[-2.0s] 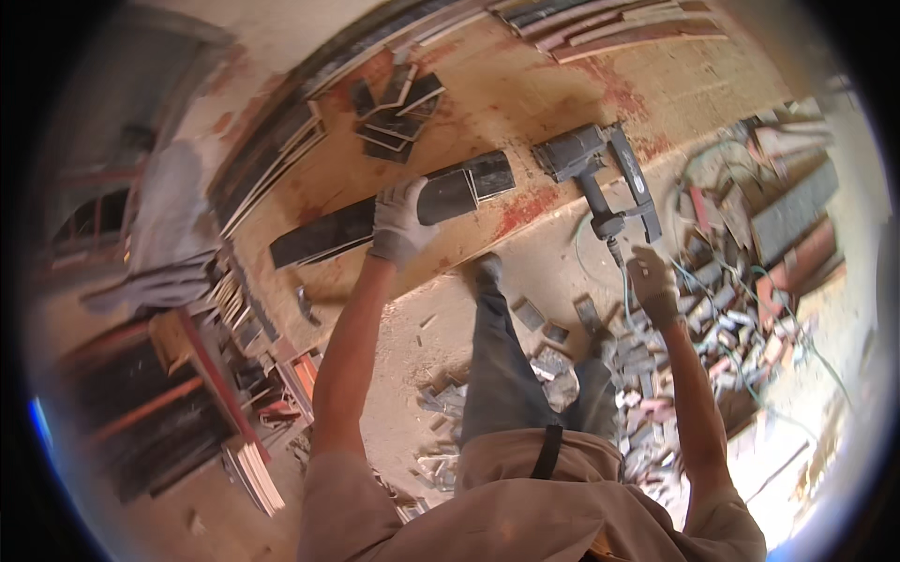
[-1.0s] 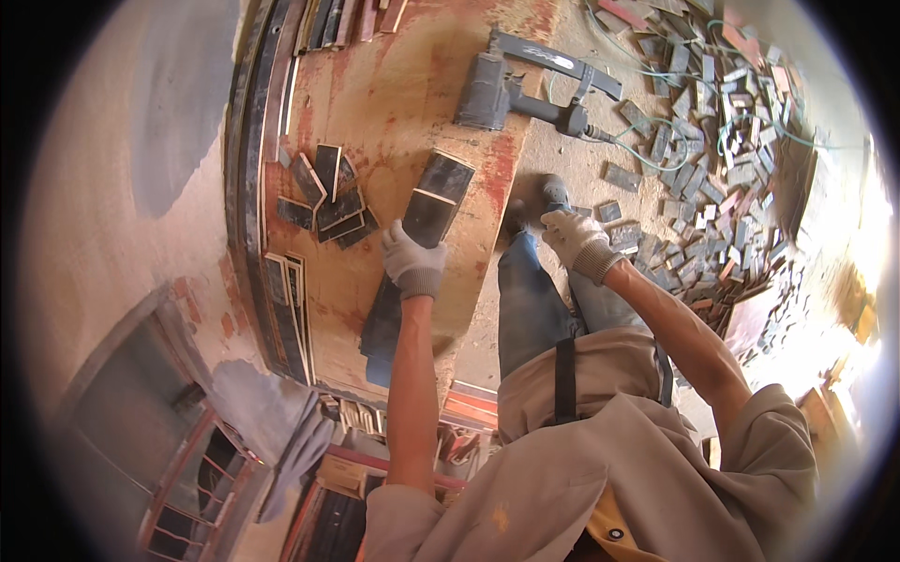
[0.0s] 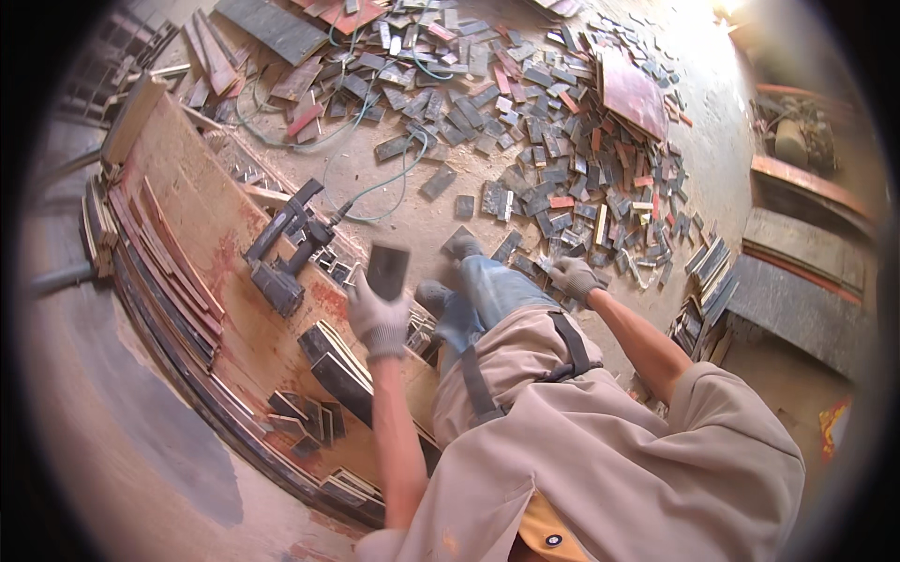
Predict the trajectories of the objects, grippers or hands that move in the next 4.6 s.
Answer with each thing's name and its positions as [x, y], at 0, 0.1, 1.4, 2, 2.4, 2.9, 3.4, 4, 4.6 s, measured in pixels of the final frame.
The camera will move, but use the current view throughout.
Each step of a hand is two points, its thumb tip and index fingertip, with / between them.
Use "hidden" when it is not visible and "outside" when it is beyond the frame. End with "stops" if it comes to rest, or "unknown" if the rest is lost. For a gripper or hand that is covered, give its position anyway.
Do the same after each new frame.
short black plywood piece: [387, 273] [353, 163] hidden hidden hidden hidden hidden hidden hidden
dark plywood offcut: hidden hidden hidden [574, 168] [578, 173] [573, 187] hidden hidden hidden
left hand: [401, 290]/[352, 267] [373, 185]/[311, 157] [565, 172]/[565, 169] [561, 133]/[561, 135] [563, 135]/[563, 138] [564, 149]/[563, 151] [571, 170]/[566, 169] [565, 175]/[558, 177] [563, 152]/[556, 159]
right hand: [548, 271]/[551, 271] [569, 296]/[572, 295] [603, 213]/[601, 219] [569, 170]/[580, 181] [572, 171]/[568, 177] [571, 196]/[572, 195] [604, 228]/[598, 237] [601, 233]/[599, 242] [593, 179]/[588, 182]

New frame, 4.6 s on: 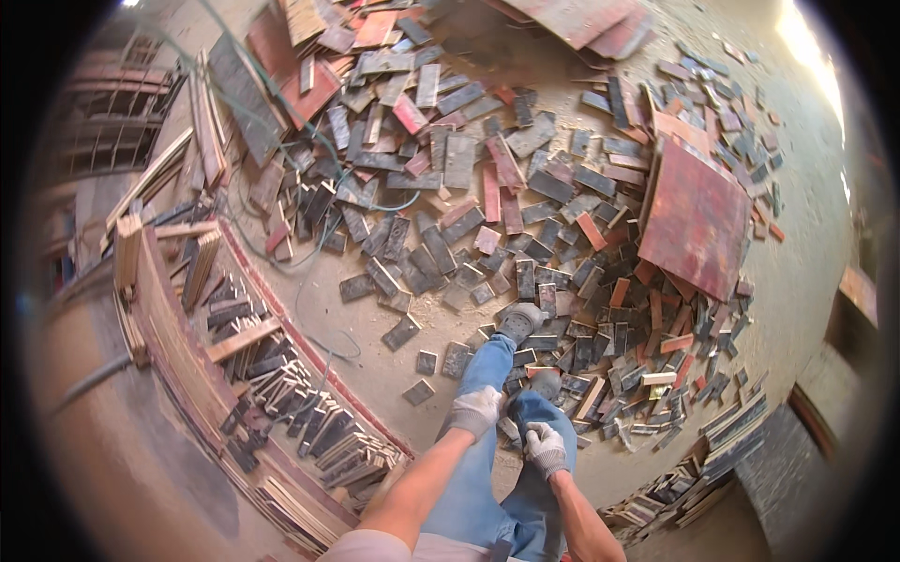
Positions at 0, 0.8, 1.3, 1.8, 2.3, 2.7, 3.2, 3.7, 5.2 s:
left hand: [498, 393]/[490, 396] [457, 373]/[457, 369] [399, 338]/[396, 336] [378, 336]/[372, 334] [375, 337]/[372, 338] [391, 337]/[385, 338] [393, 343]/[388, 343] [387, 341]/[384, 343] [412, 347]/[404, 348]
right hand: [529, 432]/[526, 428] [552, 367]/[553, 363] [465, 270]/[468, 266] [385, 241]/[374, 240] [397, 257]/[395, 257] [419, 249]/[415, 247] [406, 235]/[404, 234] [411, 257]/[404, 252] [408, 224]/[421, 233]

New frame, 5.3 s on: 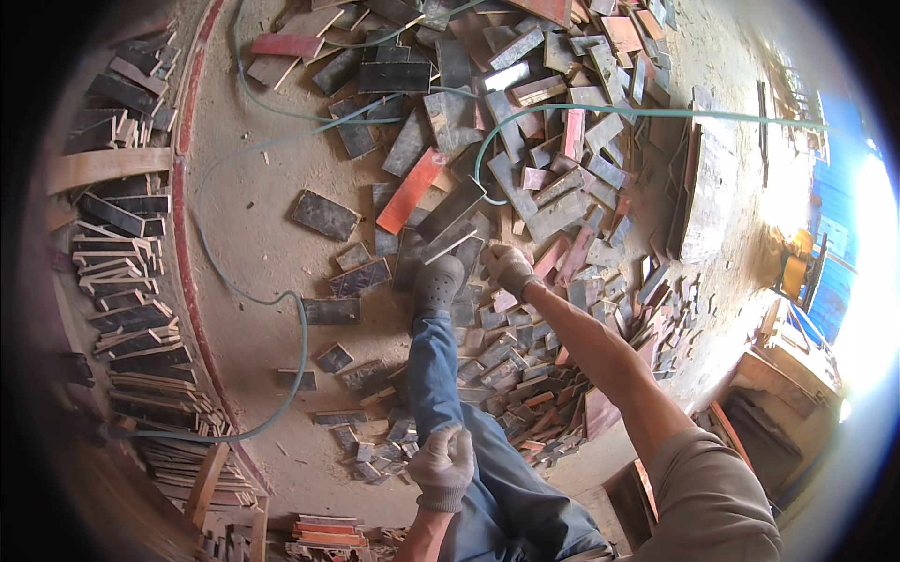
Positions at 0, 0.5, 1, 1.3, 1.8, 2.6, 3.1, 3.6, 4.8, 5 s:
black plywood piece with chipped edge: [353, 126] [353, 126] [351, 140] [323, 238] outside hidden hidden [109, 520] stops
left hand: [466, 432]/[456, 428] [456, 414]/[447, 410] [436, 413]/[423, 410] [446, 415]/[432, 412] outside/[257, 529] outside/[154, 561] outside/[133, 551] [139, 516]/[114, 512] stops
right hand: [481, 253]/[482, 263] [422, 187]/[415, 171] [350, 170]/[366, 159] [396, 231]/[359, 246] outside unknown

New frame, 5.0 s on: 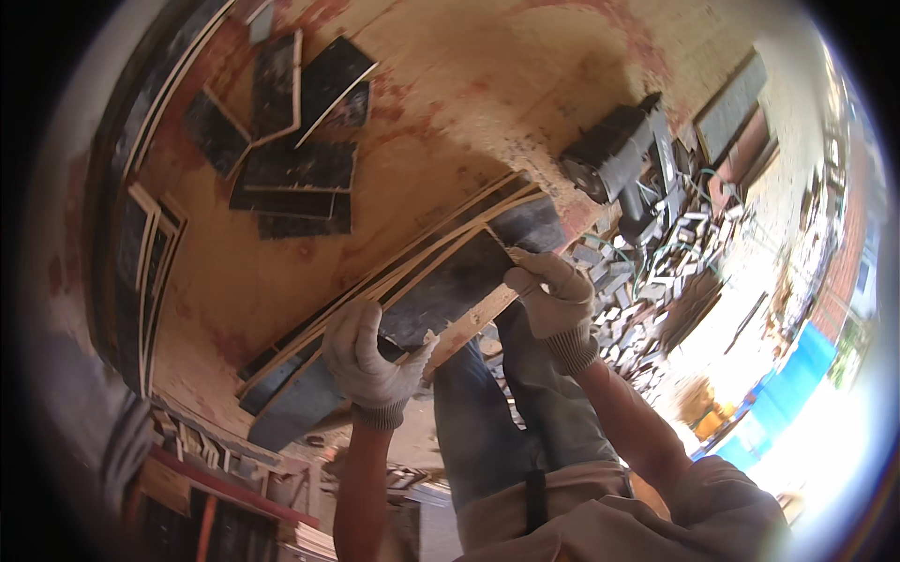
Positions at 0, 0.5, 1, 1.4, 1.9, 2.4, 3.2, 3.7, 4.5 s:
long black plywood strip: [359, 337] [353, 340] [343, 342] [350, 356] [317, 375] [334, 365] [359, 342] [368, 324] [365, 321]
black plywood piece with chipped edge: [443, 291] [430, 285] [424, 279] [419, 273] [382, 268] [393, 252] [431, 273] [454, 271] [449, 277]
left hand: [429, 330]/[376, 304] [415, 328]/[367, 300] [407, 323]/[369, 292] [400, 321]/[389, 284] [370, 344]/[354, 312] [370, 340]/[375, 324] [419, 318]/[377, 268] [446, 299]/[417, 243] [438, 304]/[415, 253]
right hand: [511, 278]/[514, 257] [496, 272]/[498, 254] [491, 257]/[491, 246] [482, 253]/[481, 249] [485, 221]/[472, 204] [472, 200]/[461, 190] [495, 255]/[492, 245] [505, 275]/[501, 261] [497, 279]/[498, 265]

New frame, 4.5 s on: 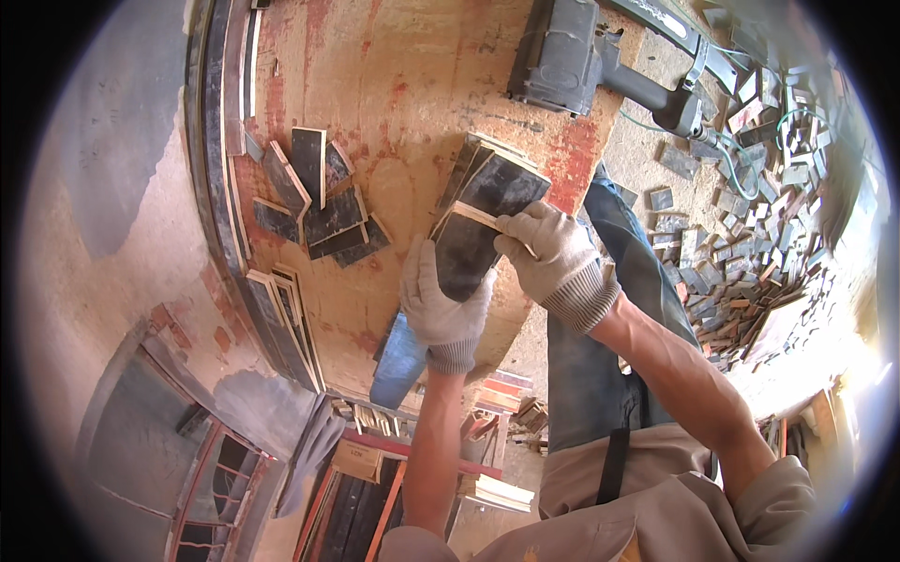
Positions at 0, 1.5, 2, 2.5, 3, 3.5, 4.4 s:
pneumatic nail gun: [599, 65] [702, 209] [616, 311] [609, 290] [623, 272] [614, 300] [586, 317]
long black plywood strip: [429, 302] [428, 308] [421, 317] [419, 323] [420, 325] [418, 334] [423, 327]
left hand: [485, 272]/[428, 244] [488, 266]/[429, 239] [487, 261]/[428, 238] [489, 261]/[429, 236] [491, 257]/[429, 231] [468, 295]/[409, 285] [467, 293]/[412, 283]
right hand: [502, 243]/[503, 227] [674, 225]/[673, 193] [619, 299]/[601, 269] [614, 287]/[598, 256] [639, 282]/[621, 255] [629, 310]/[612, 285] [609, 314]/[593, 287]

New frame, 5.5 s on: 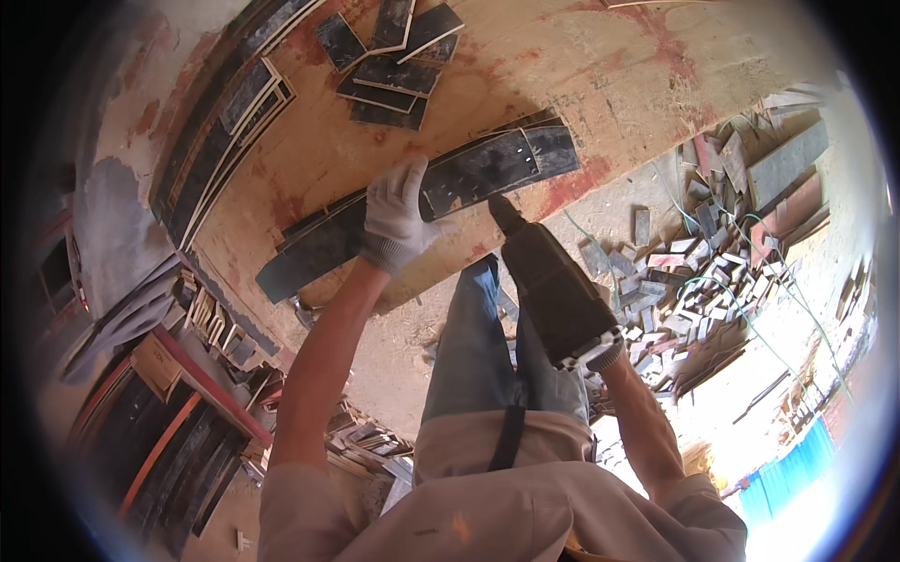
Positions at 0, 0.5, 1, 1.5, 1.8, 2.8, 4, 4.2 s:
pneumatic nail gun: [557, 292] [617, 322] [591, 310] [562, 272] [566, 266] [579, 298] [563, 303] [571, 299]
long black plywood strip: [394, 214] [398, 201] [415, 210] [407, 214] stops
black plywood piece with chipped edge: [478, 173] [487, 151] hidden hidden hidden hidden hidden hidden
left hand: [443, 215]/[426, 161] [430, 193]/[435, 152] [454, 181]/[452, 154] [423, 162]/[411, 145] [427, 165]/[416, 146] stops
right hand: [568, 309]/[567, 278] [592, 348]/[596, 320] [576, 345]/[581, 318] [562, 315]/[564, 287] [567, 313]/[569, 284] [570, 326]/[574, 295] [555, 328]/[562, 295] [558, 328]/[566, 296]

